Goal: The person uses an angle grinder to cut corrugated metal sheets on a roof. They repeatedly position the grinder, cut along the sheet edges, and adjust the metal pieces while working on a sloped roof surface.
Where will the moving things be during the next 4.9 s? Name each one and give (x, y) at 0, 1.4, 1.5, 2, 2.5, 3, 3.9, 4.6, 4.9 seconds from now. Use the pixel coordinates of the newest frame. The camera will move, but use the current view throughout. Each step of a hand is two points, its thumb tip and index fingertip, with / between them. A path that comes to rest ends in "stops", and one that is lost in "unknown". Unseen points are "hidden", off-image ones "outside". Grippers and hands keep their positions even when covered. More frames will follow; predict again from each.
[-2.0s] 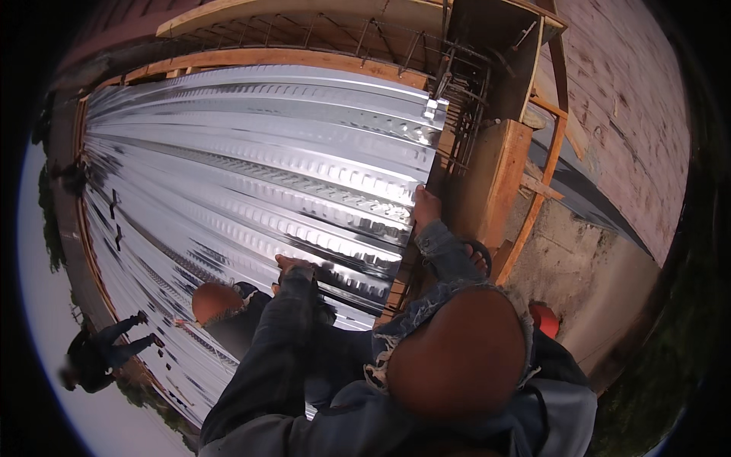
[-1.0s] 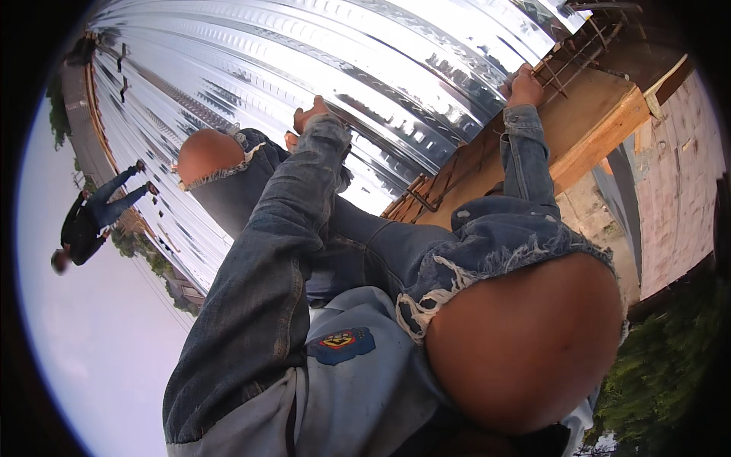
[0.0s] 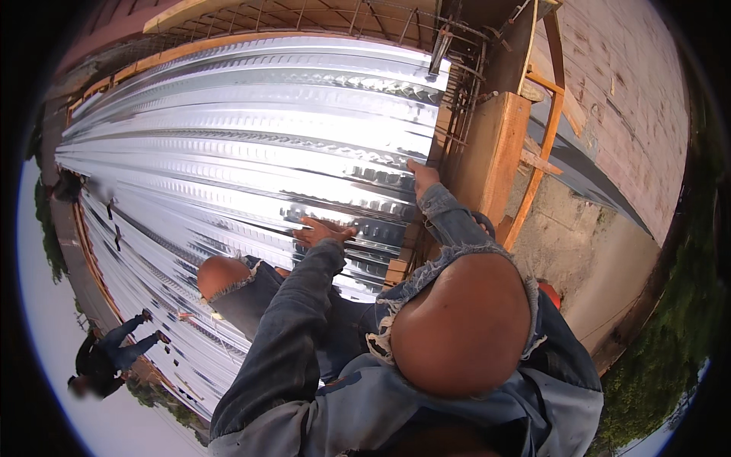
teal angle grinder: hidden hidden hidden hidden (243, 357) (276, 332) (143, 332) (355, 395) (509, 227)
corrugated metal sheet: (291, 114) (268, 84) stops
left hand: (351, 231)/(300, 218) (346, 229)/(309, 215) (347, 232)/(309, 217) (359, 218)/(316, 203) (218, 250)/(215, 245) (303, 321)/(310, 330) (203, 297)/(203, 276) (469, 253)/(490, 132) (404, 139)/(398, 119)
right hand: (409, 156)/(405, 165) (482, 185)/(508, 183) (483, 186)/(509, 187) (500, 175)/(524, 174) (579, 115)/(575, 88) (421, 72)/(418, 45) (273, 349)/(278, 302) (412, 208)/(502, 131) (471, 245)/(490, 217)

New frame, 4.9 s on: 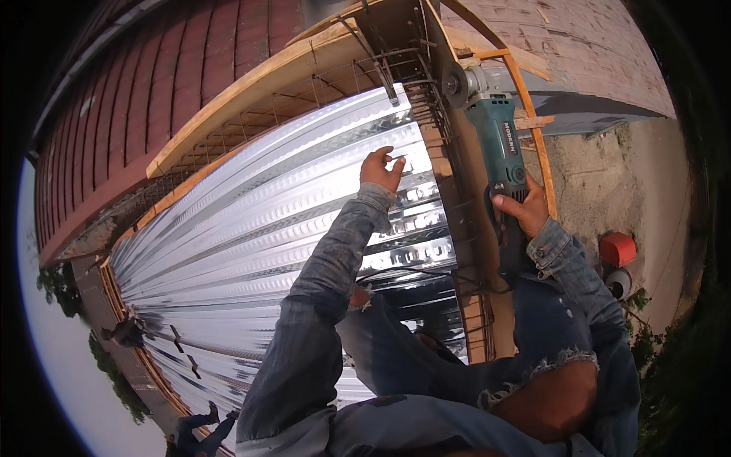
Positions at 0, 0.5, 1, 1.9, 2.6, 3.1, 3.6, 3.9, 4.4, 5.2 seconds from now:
teal angle grinder: (497, 149) (519, 149) (440, 154) (428, 121) (419, 118) (418, 118) (422, 117) (418, 119) (417, 124) (424, 125)
left hand: (404, 161)/(391, 149) (445, 158)/(439, 154) (476, 160)/(478, 163) (347, 255)/(322, 226) (349, 249)/(326, 225) stops
right hand: (495, 199)/(499, 172) (513, 206)/(512, 187) (466, 220)/(475, 189) (456, 155)/(468, 116) (450, 143)/(455, 111) (452, 143)/(455, 115) (457, 143)/(460, 119) (454, 146)/(458, 121) (453, 149)/(455, 125) (455, 153)/(459, 128)

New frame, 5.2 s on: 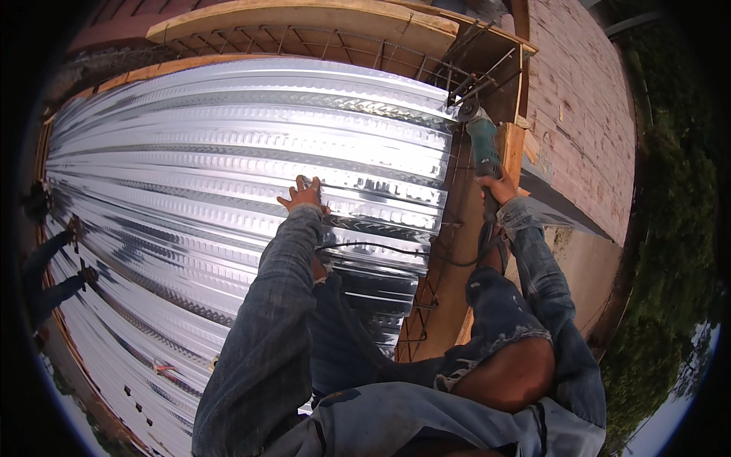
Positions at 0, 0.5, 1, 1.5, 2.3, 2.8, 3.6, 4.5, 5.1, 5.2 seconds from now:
teal angle grinder: (484, 146) (482, 158) (482, 153) (465, 159) (400, 151) (430, 148) (432, 142) (428, 142) (397, 150) (349, 148)
left hand: (328, 214)/(315, 178) (330, 210)/(320, 177) (336, 212)/(323, 178) (333, 213)/(321, 179) (398, 133)/(399, 139) (423, 137)/(417, 136) (422, 134)/(418, 134) (424, 135)/(420, 134) (382, 133)/(381, 134) (329, 134)/(330, 133)
right hand: (479, 181)/(488, 163) (470, 193)/(491, 167) (466, 189)/(487, 163) (446, 193)/(451, 185) (379, 204)/(403, 192) (408, 192)/(425, 192) (409, 185)/(418, 184) (409, 186)/(422, 183) (392, 199)/(411, 187) (364, 200)/(373, 185)

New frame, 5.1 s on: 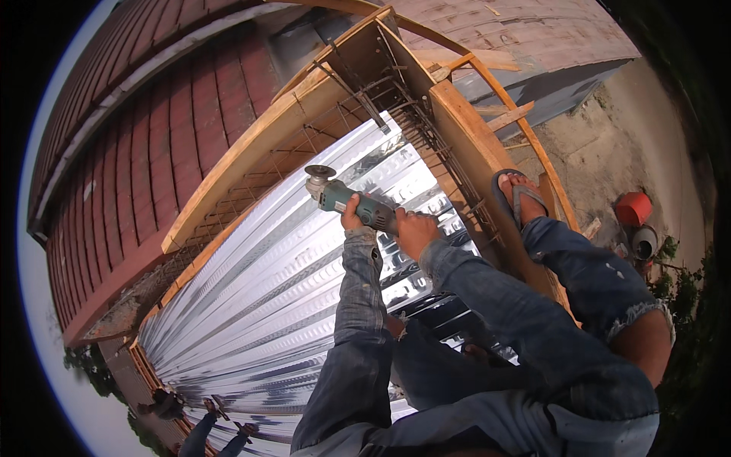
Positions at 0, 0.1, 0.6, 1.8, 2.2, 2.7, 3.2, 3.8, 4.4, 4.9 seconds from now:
teal angle grinder: (359, 207) (318, 244) (309, 415) (431, 404) (429, 404) (427, 401) (428, 409) (421, 414) stops
corrugated metal sheet: (280, 240) (280, 240) (280, 240) (280, 240) (280, 240) (280, 240) (280, 240) (280, 240) (318, 207) (317, 206)
left hand: (351, 195)/(355, 194) (315, 234)/(318, 230) (307, 403)/(308, 387) (408, 406)/(415, 397) (403, 400)/(412, 393) (401, 401)/(412, 398) (400, 411)/(410, 413) (315, 317)/(316, 317) (425, 241)/(381, 242) (422, 233)/(379, 242)
right hand: (397, 236)/(403, 214) (375, 257)/(372, 240) (338, 355)/(333, 353) (550, 121)/(544, 101) (456, 119)/(456, 111) (393, 115)/(391, 104) (394, 125)/(390, 109) (394, 122)/(386, 117) (392, 133)/(401, 135) (392, 130)/(406, 125)

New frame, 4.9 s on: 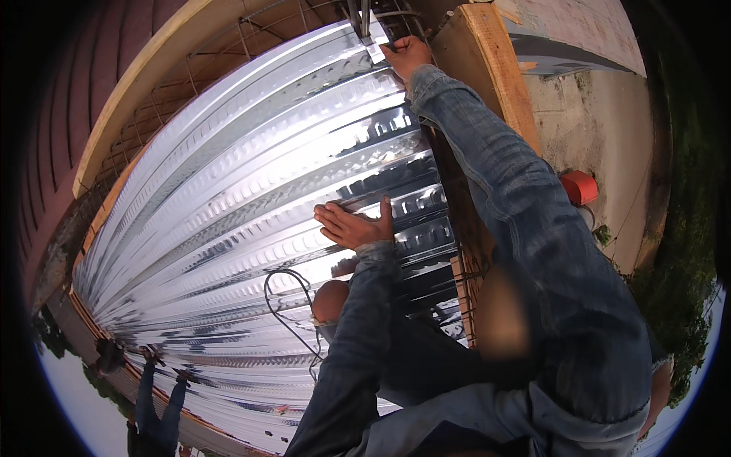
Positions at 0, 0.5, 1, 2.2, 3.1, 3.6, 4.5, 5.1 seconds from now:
corrugated metal sheet: (246, 137) (244, 147) (224, 164) (181, 183) stops
left hand: (385, 201)/(327, 205) (380, 195)/(323, 200) (367, 191)/(321, 194) (322, 284)/(317, 275) (320, 349)/(313, 350) (350, 232)/(302, 233) (368, 218)/(309, 243) (366, 223)/(313, 242)
right hand: (374, 51)/(394, 48) (409, 101)/(428, 86) (418, 154)/(423, 167) (465, 99)/(489, 81) (581, 46)/(579, 28) (491, 75)/(508, 49) (482, 86)/(503, 73) (483, 85)/(509, 75)

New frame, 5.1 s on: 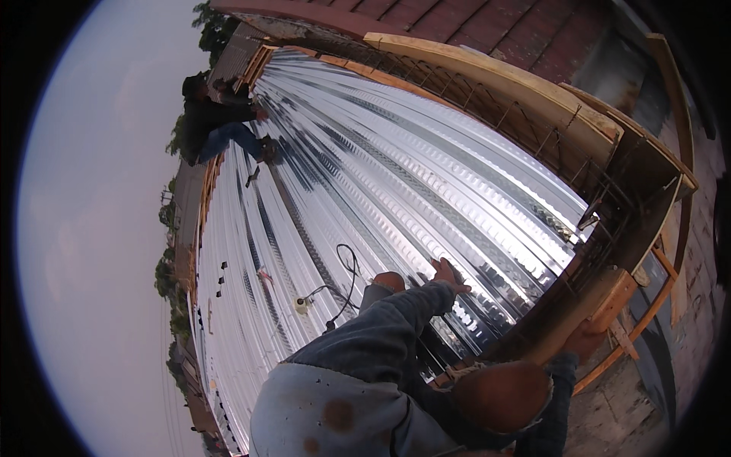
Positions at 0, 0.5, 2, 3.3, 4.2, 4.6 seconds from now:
left hand: (469, 290)/(440, 259) (483, 195)/(474, 177) (438, 246)/(408, 237) (452, 261)/(419, 252) (450, 258)/(438, 256) (449, 256)/(425, 247)
right hand: (591, 317)/(607, 331) (600, 320)/(601, 330) (616, 319)/(604, 330) (610, 317)/(599, 330) stops

